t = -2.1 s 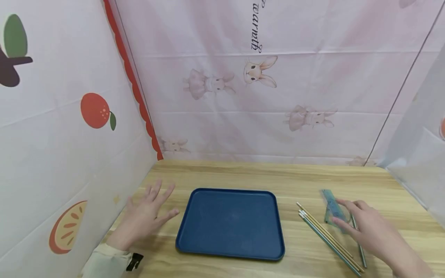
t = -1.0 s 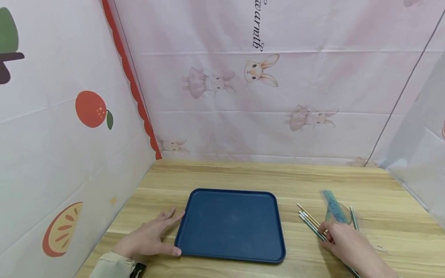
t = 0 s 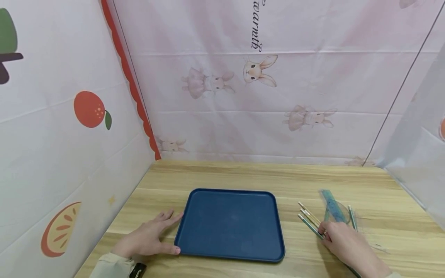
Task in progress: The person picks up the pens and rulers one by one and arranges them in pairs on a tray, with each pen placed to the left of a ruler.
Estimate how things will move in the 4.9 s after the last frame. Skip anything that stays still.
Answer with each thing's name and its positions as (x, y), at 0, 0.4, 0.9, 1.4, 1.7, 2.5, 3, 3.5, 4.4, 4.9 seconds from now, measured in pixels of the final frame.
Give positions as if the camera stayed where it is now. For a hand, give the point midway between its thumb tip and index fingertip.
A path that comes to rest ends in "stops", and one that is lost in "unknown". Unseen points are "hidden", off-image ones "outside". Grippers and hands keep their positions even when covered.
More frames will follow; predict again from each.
green pencil: (329, 246) (330, 247) (317, 236) (286, 220) (271, 218) (242, 216) (223, 217) (209, 220) (199, 224) (196, 223)
right hand: (315, 237) (316, 238) (303, 227) (276, 210) (263, 206) (235, 203) (216, 205) (204, 208) (195, 212) (193, 211)

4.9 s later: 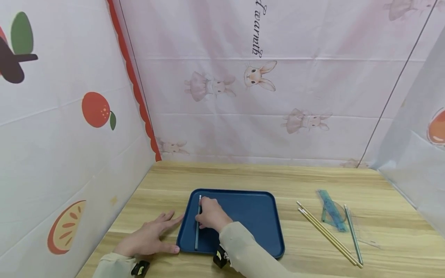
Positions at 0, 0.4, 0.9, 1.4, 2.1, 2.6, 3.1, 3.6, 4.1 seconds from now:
right hand: (195, 210) (193, 211) (190, 210) (190, 211) (200, 210) (221, 206) (246, 203) (261, 197) (283, 190)

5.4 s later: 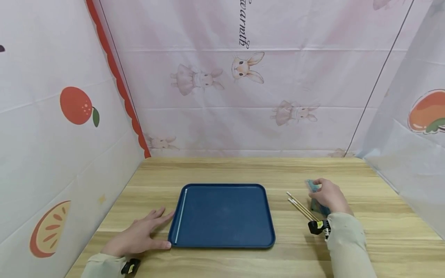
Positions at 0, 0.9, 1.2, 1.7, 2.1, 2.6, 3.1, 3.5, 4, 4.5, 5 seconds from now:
clear plastic ruler: (318, 196) (317, 197) (315, 196) (315, 196) (314, 193) (315, 191) (315, 188) (314, 183) (308, 181) (306, 181) (298, 180)
right hand: (309, 188) (311, 194) (311, 194) (313, 193) (314, 192) (314, 188) (316, 183) (314, 179) (309, 178) (306, 176) (298, 178)

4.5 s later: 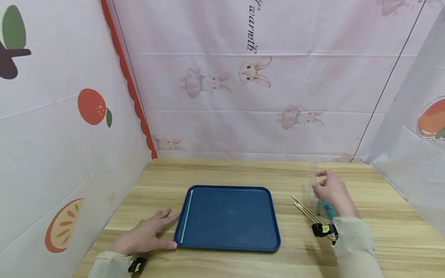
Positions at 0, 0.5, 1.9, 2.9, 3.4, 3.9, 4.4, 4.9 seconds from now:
clear plastic ruler: (312, 185) (304, 183) (269, 194) (243, 200) (227, 203) (212, 207) (202, 210) (196, 215)
right hand: (312, 180) (303, 181) (267, 184) (241, 188) (224, 191) (209, 195) (199, 199) (194, 203)

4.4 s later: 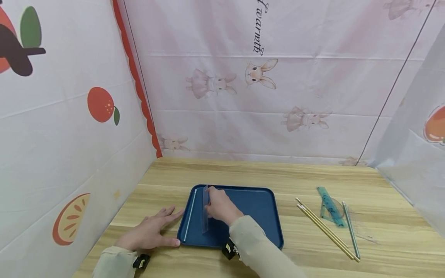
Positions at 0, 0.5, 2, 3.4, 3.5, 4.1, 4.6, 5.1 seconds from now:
clear plastic ruler: (206, 209) (200, 214) (196, 215) stops
right hand: (203, 198) (198, 202) (195, 203) (199, 206) (200, 205) (213, 203) (232, 200) (249, 204)

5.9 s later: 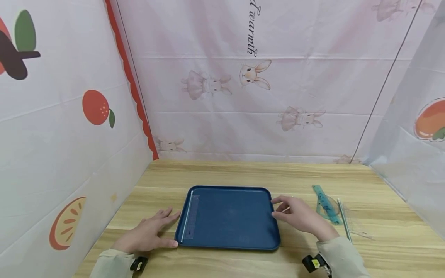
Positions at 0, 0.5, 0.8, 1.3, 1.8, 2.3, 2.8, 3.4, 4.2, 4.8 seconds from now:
yellow pencil: (321, 229) (321, 229) (321, 229) (321, 229) (321, 228) (320, 228) (320, 229) (319, 225) (318, 216) (314, 211)
right hand: (268, 209) (278, 207) (286, 205) (293, 205) (299, 211) (302, 215) (306, 217) (304, 212) (300, 201) (296, 196)

